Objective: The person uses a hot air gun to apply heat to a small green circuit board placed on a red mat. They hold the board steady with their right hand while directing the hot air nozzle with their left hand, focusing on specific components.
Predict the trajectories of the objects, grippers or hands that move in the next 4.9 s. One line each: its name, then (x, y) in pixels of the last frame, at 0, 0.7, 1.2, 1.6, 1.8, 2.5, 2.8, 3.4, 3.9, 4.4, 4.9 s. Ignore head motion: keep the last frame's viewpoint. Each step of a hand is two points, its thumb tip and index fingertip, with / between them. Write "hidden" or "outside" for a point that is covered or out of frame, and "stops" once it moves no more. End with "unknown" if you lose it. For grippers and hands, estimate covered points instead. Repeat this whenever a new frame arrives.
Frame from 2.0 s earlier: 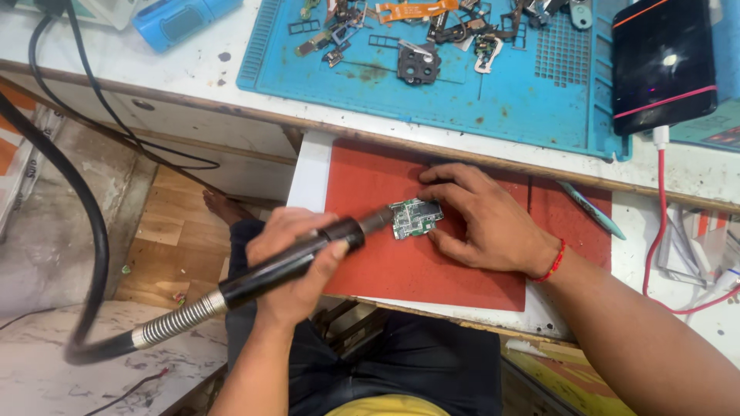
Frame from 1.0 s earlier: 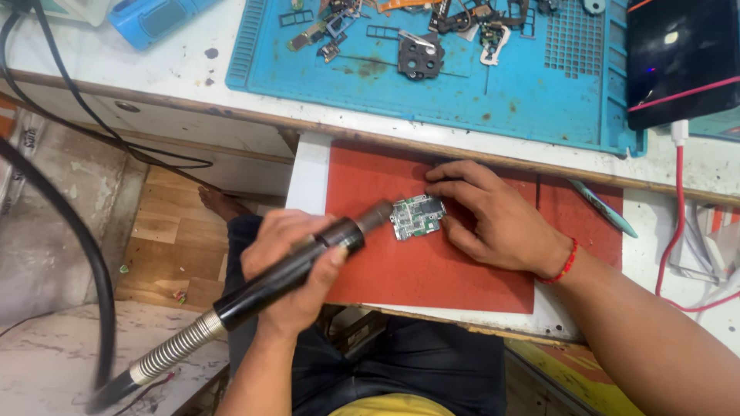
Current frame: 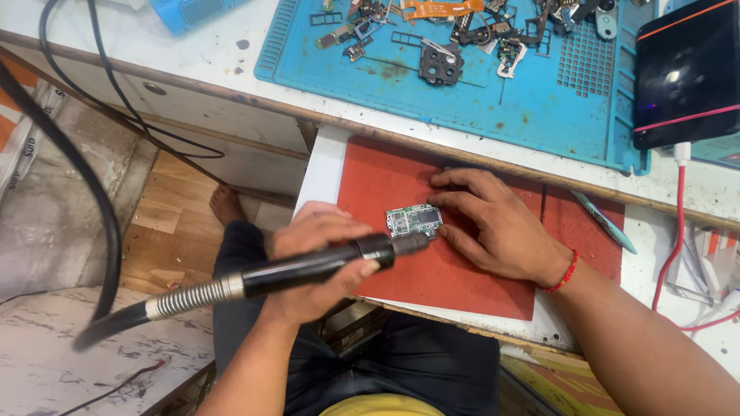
black hot air gun: (310, 267) (308, 266) (291, 257) (288, 267) (294, 275) (297, 268) (293, 262) (283, 254) (293, 255) (298, 268) (300, 266)
left hand: (373, 265)/(365, 235) (372, 261)/(362, 227) (350, 232)/(333, 213) (346, 255)/(344, 221) (348, 279)/(356, 245) (355, 256)/(352, 230) (349, 242)/(340, 221) (341, 236)/(336, 218) (348, 242)/(344, 224) (358, 252)/(350, 224) (359, 257)/(353, 229)

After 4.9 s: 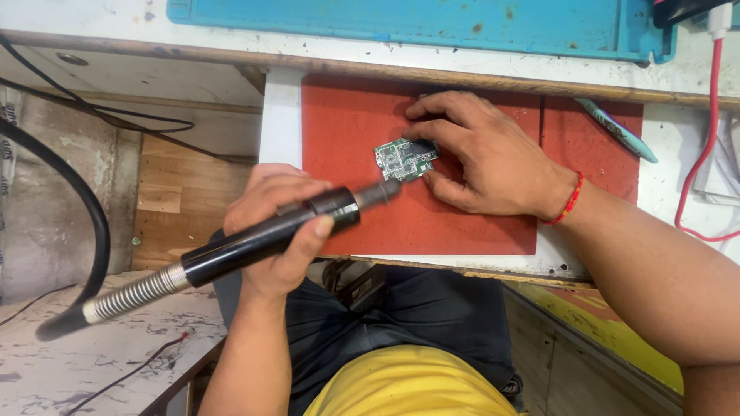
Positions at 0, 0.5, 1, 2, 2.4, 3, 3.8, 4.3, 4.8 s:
small green circuit board: (405, 158) (407, 161) (408, 163) (408, 162) (409, 162) (410, 164) (404, 162) (401, 165) (397, 172)
left hand: (329, 220)/(320, 189) (330, 202)/(311, 177) (322, 201)/(311, 177) (329, 218)/(317, 190) (335, 227)/(328, 200) (322, 208)/(311, 186) (322, 215)/(310, 193) (330, 209)/(310, 180) (339, 231)/(330, 196)

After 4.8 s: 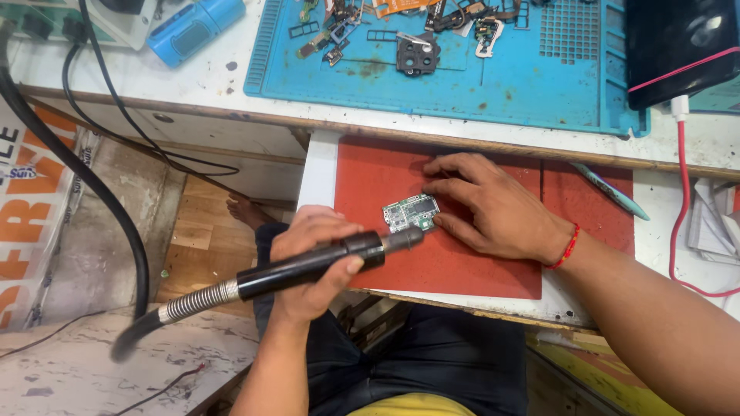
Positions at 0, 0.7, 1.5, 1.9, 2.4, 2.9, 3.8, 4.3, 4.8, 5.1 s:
black hot air gun: (304, 268) (304, 259) (311, 268) (307, 273) (295, 259) (295, 269) (300, 271) (293, 265) (292, 258) (292, 255)
left hand: (360, 261)/(354, 231) (356, 241)/(342, 218) (369, 253)/(356, 223) (361, 249)/(346, 228) (347, 235)/(333, 218) (347, 253)/(342, 234) (353, 249)/(347, 230) (348, 244)/(340, 231) (345, 237)/(338, 227) (344, 235)/(336, 220)
right hand: (439, 221)/(427, 187) (443, 223)/(428, 190) (443, 225)/(427, 193) (439, 232)/(446, 197) (437, 241)/(414, 178) (428, 241)/(417, 175) (441, 238)/(416, 179) (448, 237)/(420, 179) stops

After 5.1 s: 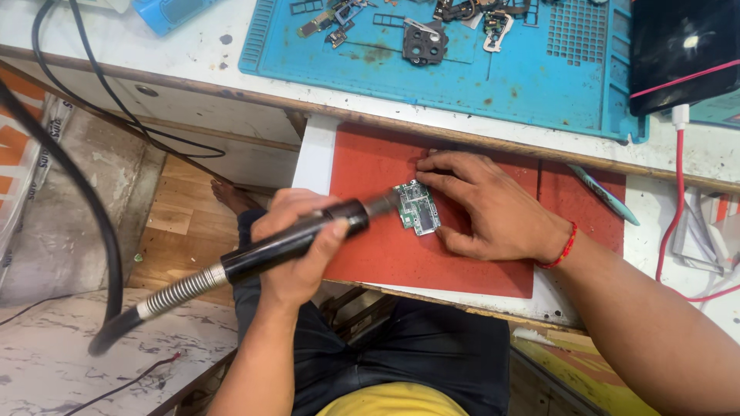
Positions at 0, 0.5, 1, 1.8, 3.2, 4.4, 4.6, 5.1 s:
black hot air gun: (289, 243) (300, 256) (293, 251) (298, 251) (290, 257) (289, 251) (298, 260) (302, 258)
left hand: (345, 225)/(336, 209) (359, 252)/(355, 224) (351, 240)/(345, 221) (359, 235)/(349, 213) (346, 242)/(341, 219) (342, 227)/(333, 217) (356, 242)/(347, 221) (362, 249)/(353, 222)
right hand: (446, 232)/(421, 174) (445, 235)/(418, 175) (442, 237)/(419, 172) (444, 236)/(417, 176) (425, 233)/(424, 164) (439, 213)/(424, 179) stops

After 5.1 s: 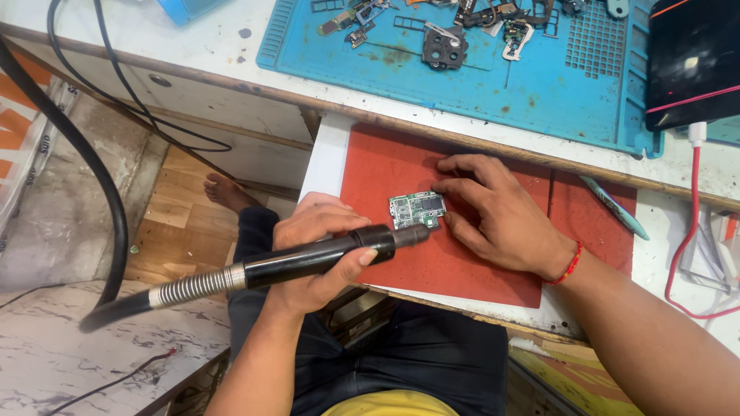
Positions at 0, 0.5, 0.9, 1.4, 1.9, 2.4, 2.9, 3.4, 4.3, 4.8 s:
black hot air gun: (312, 259) (310, 257) (312, 259) (310, 257) (311, 250) (307, 243) (309, 246) (309, 248) (309, 254) (301, 245)
left hand: (373, 252)/(365, 224) (373, 248)/(360, 221) (374, 251)/(364, 224) (371, 244)/(358, 218) (369, 232)/(353, 211) (366, 227)/(348, 204) (368, 233)/(354, 208) (371, 237)/(357, 214) (371, 253)/(362, 220) (358, 226)/(347, 205)

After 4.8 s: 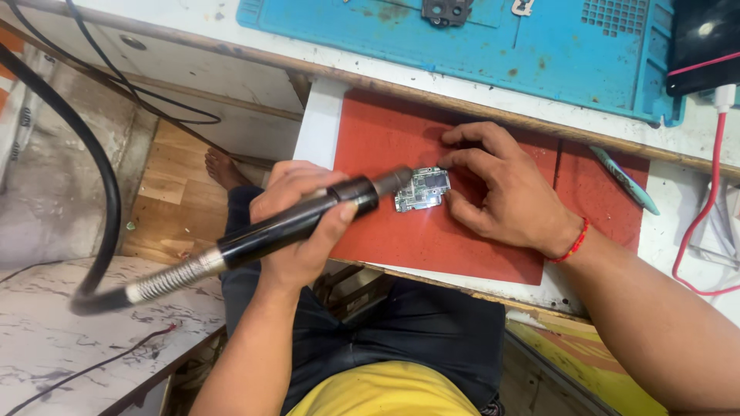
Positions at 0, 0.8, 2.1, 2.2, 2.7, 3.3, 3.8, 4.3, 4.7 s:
small green circuit board: (421, 190) (424, 188) (437, 190) stops
left hand: (354, 205)/(342, 183) (357, 212)/(348, 195) (352, 229)/(347, 202) (354, 213)/(343, 194) (353, 216)/(341, 190) (355, 218)/(341, 193) (354, 212)/(340, 191) (354, 231)/(347, 203) (350, 218)/(342, 201)
right hand: (451, 197)/(443, 162) (443, 216)/(429, 161) (453, 211)/(435, 166) stops

